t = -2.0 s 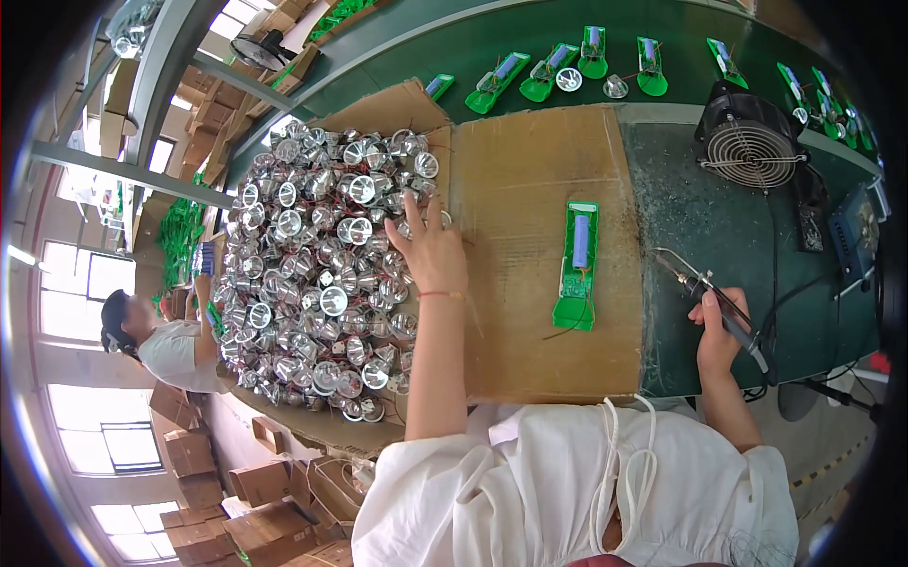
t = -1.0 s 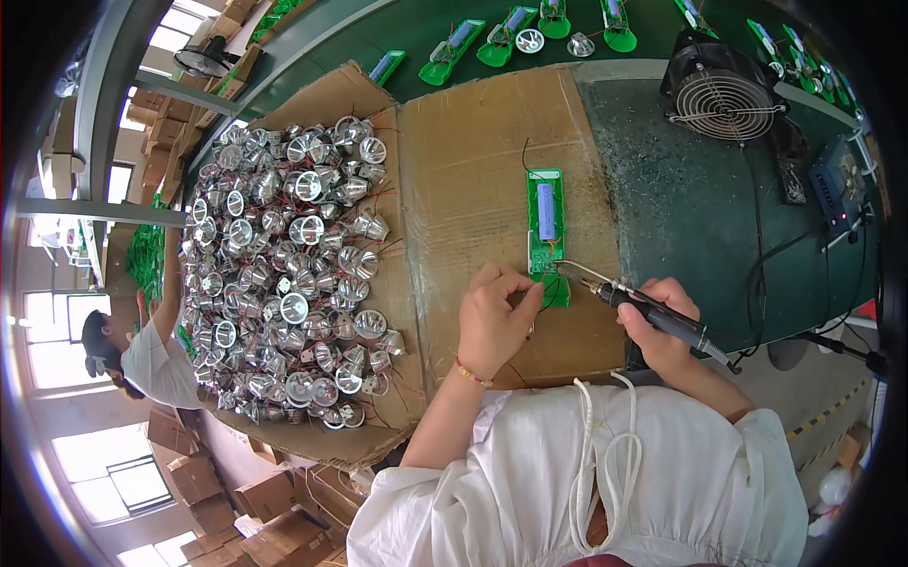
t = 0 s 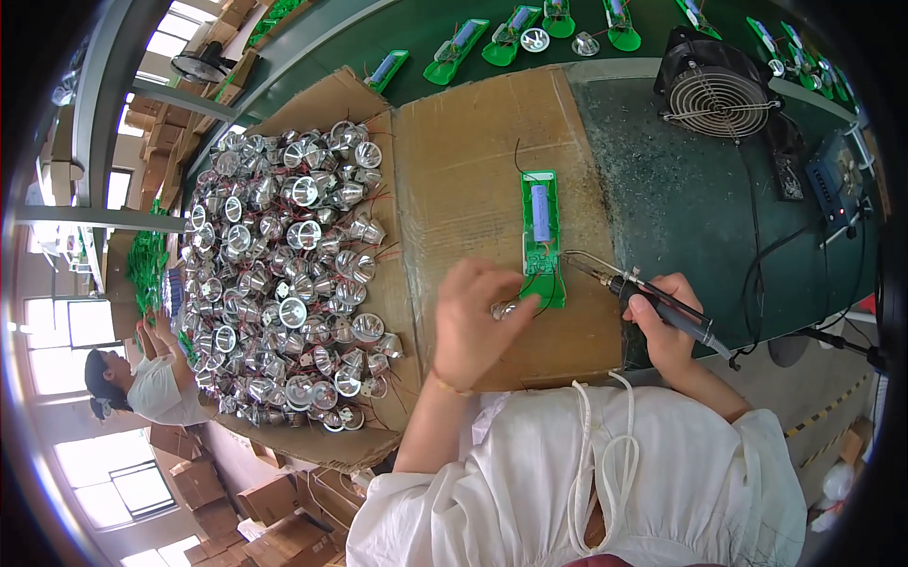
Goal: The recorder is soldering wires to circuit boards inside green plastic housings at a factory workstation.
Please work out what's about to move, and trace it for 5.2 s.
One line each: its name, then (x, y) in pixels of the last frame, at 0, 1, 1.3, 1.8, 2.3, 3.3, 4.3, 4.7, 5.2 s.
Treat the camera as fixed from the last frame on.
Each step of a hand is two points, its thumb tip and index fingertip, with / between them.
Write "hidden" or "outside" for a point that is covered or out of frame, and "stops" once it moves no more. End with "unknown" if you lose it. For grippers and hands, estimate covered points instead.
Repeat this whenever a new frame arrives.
soldering iron: (661, 306) (647, 303) (660, 301) (681, 294) (652, 300) (695, 275) (669, 266) (667, 252) (672, 263)
green housing with battery: (542, 238) (542, 238) (542, 238) (542, 238) (542, 238) (502, 116) (481, 21) stops
green housing with battery: (511, 35) (511, 35) (511, 35) (511, 35) (511, 35) (511, 35) (516, 102) (538, 217) (538, 217)
green housing with battery: (455, 51) (455, 51) (455, 51) (455, 51) (455, 51) (455, 51) (472, 104) (458, 206) (458, 206)
silver reflector with wires: (504, 309) hidden hidden (501, 333) (500, 288) (494, 192) (457, 55) stops
left hand: (520, 285)/(509, 275) (531, 278)/(523, 283) (530, 275)/(522, 281) (527, 279)/(513, 266) (541, 288)/(539, 267) (483, 154)/(481, 162) (468, 136)/(464, 136) (490, 292)/(473, 252) (470, 314)/(470, 312)
right hand: (635, 297)/(648, 293) (618, 292)/(628, 290) (634, 292)/(645, 287) (652, 279)/(663, 275) (621, 292)/(635, 290) (666, 258)/(676, 259) (640, 247)/(644, 248) (640, 233)/(642, 236) (640, 243)/(646, 245)

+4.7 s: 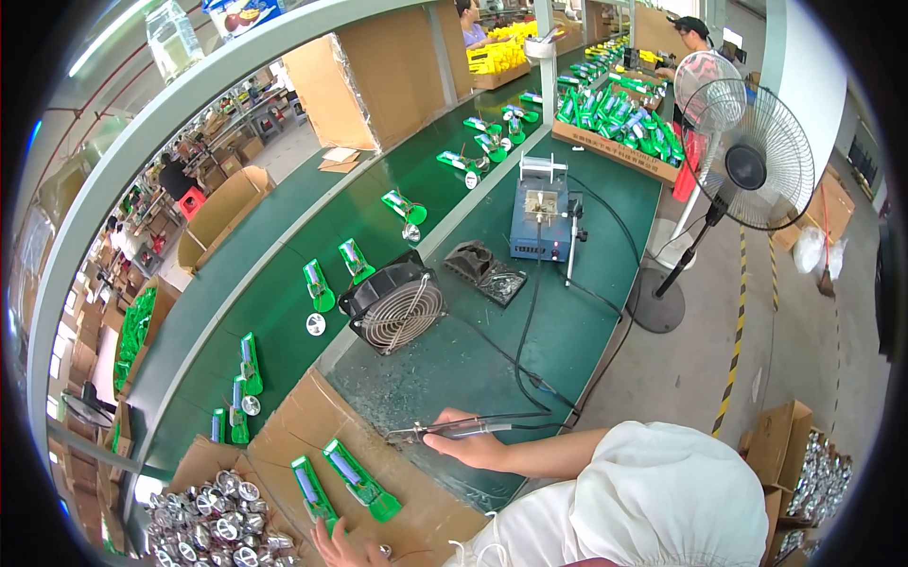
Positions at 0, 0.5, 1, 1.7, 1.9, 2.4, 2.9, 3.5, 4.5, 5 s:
soldering iron: (457, 428) (466, 431) (466, 469) (451, 465) (450, 467) (455, 463) (460, 465) (464, 455) (473, 425) (474, 421)
green housing with battery: (315, 495) (315, 495) (315, 495) (315, 495) (315, 495) (315, 495) (315, 495) (315, 495) (352, 494) (367, 492)
left hand: (368, 535)/(340, 520) (379, 553)/(378, 551) (374, 520)/(376, 521) (374, 499)/(375, 507) (375, 500)/(377, 507) (374, 499)/(376, 508) (382, 498)/(380, 503) (378, 497)/(376, 501) (376, 498)/(334, 488) (298, 538)/(302, 539)
right hand: (427, 437)/(434, 433) (432, 441)/(441, 436) (443, 481)/(451, 471) (423, 476)/(433, 468) (423, 479)/(431, 471) (429, 472)/(438, 464) (433, 476)/(442, 467) (440, 460)/(446, 453) (445, 430)/(451, 427) (444, 424)/(453, 424)

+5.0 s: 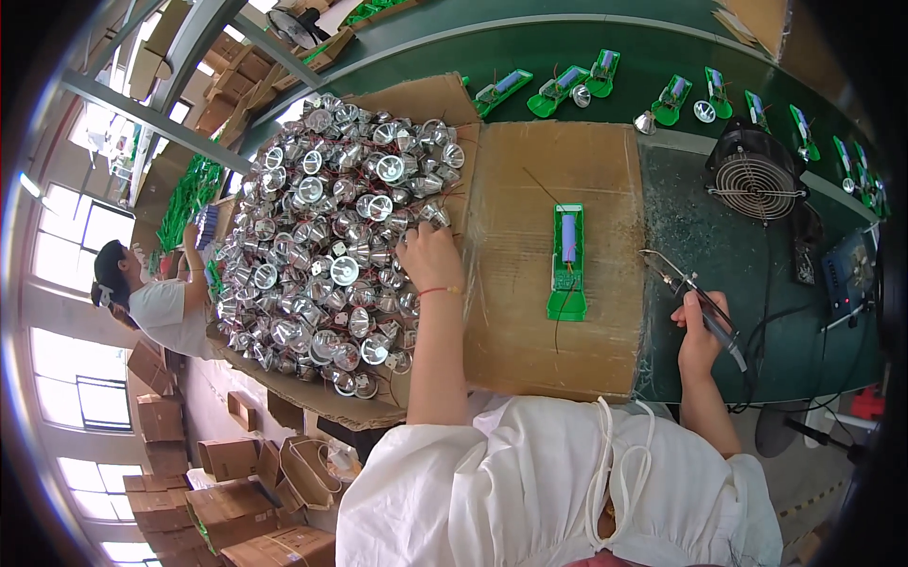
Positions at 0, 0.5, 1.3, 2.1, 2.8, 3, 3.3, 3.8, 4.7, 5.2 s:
soldering iron: (708, 318) (703, 329) (654, 330) (659, 334) (667, 343) (662, 341) (660, 342) (670, 338) (694, 324) (702, 325)
green housing with battery: (567, 262) (567, 262) (567, 262) (567, 262) (567, 262) (567, 262) (567, 262) (567, 262) (657, 117) (685, 90)
green housing with battery: (558, 91) (558, 91) (558, 91) (558, 91) (558, 91) (558, 91) (558, 91) (558, 91) (558, 91) (612, 90)
silver reflector with wires: (436, 217) (527, 317) hidden hidden (540, 327) (546, 342) (546, 342) (546, 342) (639, 169) (672, 112)
left hand: (443, 234)/(444, 237) (531, 272)/(528, 276) (556, 286)/(545, 294) (555, 287)/(547, 294) (548, 297)/(544, 294) (561, 300)/(555, 300) (564, 300)/(554, 301) (563, 302)/(555, 302) (630, 141)/(619, 141) (572, 122)/(569, 126)
right hand: (690, 290)/(693, 299) (682, 304)/(685, 309) (623, 315)/(633, 317) (630, 315)/(640, 315) (638, 326)/(648, 325) (631, 326)/(643, 326) (629, 327)/(641, 329) (642, 322)/(650, 321) (672, 305)/(680, 308) (677, 304)/(687, 306)

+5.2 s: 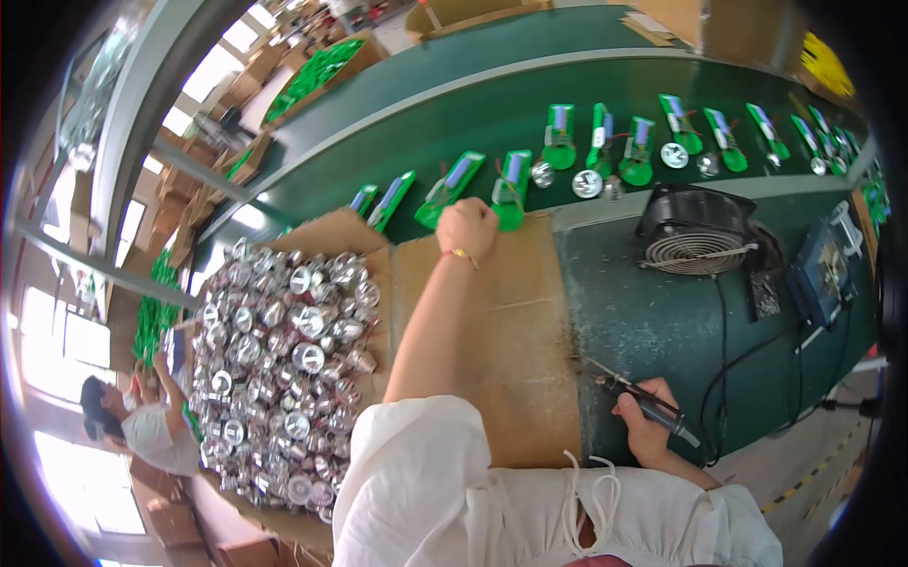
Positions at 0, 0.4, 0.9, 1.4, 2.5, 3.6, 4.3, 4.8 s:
soldering iron: (653, 408) (659, 398) (663, 392) (591, 457) (624, 438) (612, 462) (600, 466) (609, 473)
green housing with battery: (511, 189) (496, 428) stops
silver reflector with wires: hidden hidden (399, 364) (459, 388) stops
left hand: (486, 213)/(484, 217) (424, 372)/(413, 378) (382, 343)/(379, 341) (523, 474)/(520, 468) (504, 435)/(502, 436) stops
right hand: (622, 395)/(634, 392) (632, 381)/(637, 381) (641, 375)/(643, 377) (568, 450)/(574, 431) (603, 430)/(607, 418) (588, 457)/(602, 450) (575, 460)/(587, 455) (581, 463)/(595, 454)

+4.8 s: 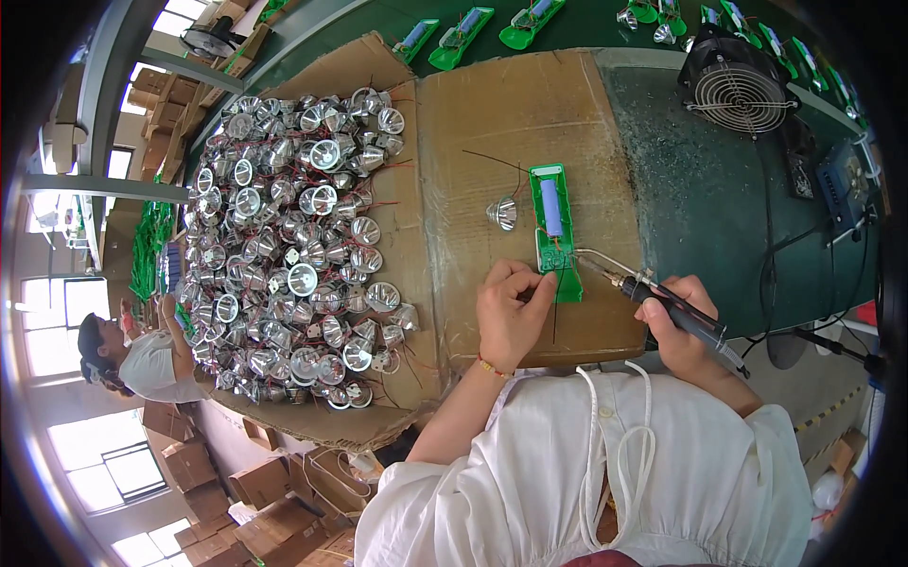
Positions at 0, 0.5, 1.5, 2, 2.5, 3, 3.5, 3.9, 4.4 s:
soldering iron: (678, 315) (667, 304) (673, 297) (665, 298) (716, 272) (709, 277) (705, 266) (716, 265) (684, 267)
green housing with battery: (553, 231) (553, 231) (553, 231) (553, 231) (602, 168) (638, 3) stops
green housing with battery: (532, 21) (532, 21) (532, 21) (532, 21) (532, 21) (569, 11) (566, 190) stops
silver reflector with wires: hidden hidden hidden hidden (604, 253) (623, 27) stops
left hand: (551, 275)/(544, 281) (545, 271)/(540, 277) (542, 270)/(536, 278) (541, 272)/(535, 280) (568, 222)/(560, 230) (570, 43)/(542, 20) (573, 215)/(529, 193) (523, 191)/(510, 192) (557, 224)/(548, 229)
right hand: (647, 301)/(660, 293) (632, 293)/(644, 290) (642, 283)/(650, 280) (626, 288)/(637, 283) (692, 251)/(702, 253) (674, 254)/(687, 253) (680, 246)/(690, 243) (692, 243)/(699, 241) (646, 251)/(657, 249)

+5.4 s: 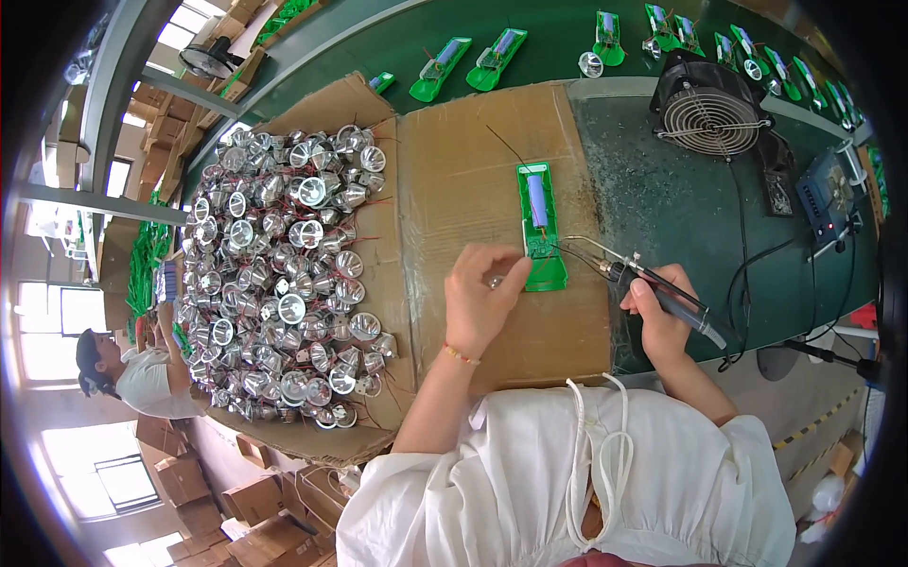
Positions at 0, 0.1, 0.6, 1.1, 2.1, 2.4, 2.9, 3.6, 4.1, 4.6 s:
soldering iron: (667, 302) (663, 300) (655, 300) (651, 299) (681, 283) (677, 287) (688, 280) (688, 278) (644, 314) (655, 310)
green housing with battery: (539, 225) (539, 225) (539, 225) (539, 225) (567, 143) (587, 42) stops
green housing with battery: (495, 58) (495, 58) (495, 58) (495, 58) (495, 58) (529, 48) (531, 176) (537, 238) stops
silver reflector with wires: (495, 282) (504, 291) hidden hidden (534, 224) (561, 66) stops
silver reflector with wires: hidden hidden hidden hidden hidden hidden hidden (434, 216) (515, 325) (518, 326)
silver reflector with wires: hidden hidden hidden hidden hidden hidden hidden (407, 182) (446, 152) (446, 152)
left hand: (529, 263)/(522, 260) (538, 279)/(531, 266) (537, 264)/(529, 266) (537, 267)/(520, 271) (543, 171)/(540, 179) (510, 45)/(500, 36) (500, 211)/(493, 220) (400, 199)/(404, 196) (527, 276)/(518, 279) (529, 272)/(520, 279)
right hand: (634, 278)/(642, 280) (632, 280)/(640, 281) (621, 286)/(630, 285) (616, 289)/(625, 288) (656, 262)/(663, 267) (647, 267)/(657, 268) (662, 260)/(666, 263) (663, 253)/(666, 255) (609, 304)/(621, 298) (623, 292)/(633, 293)

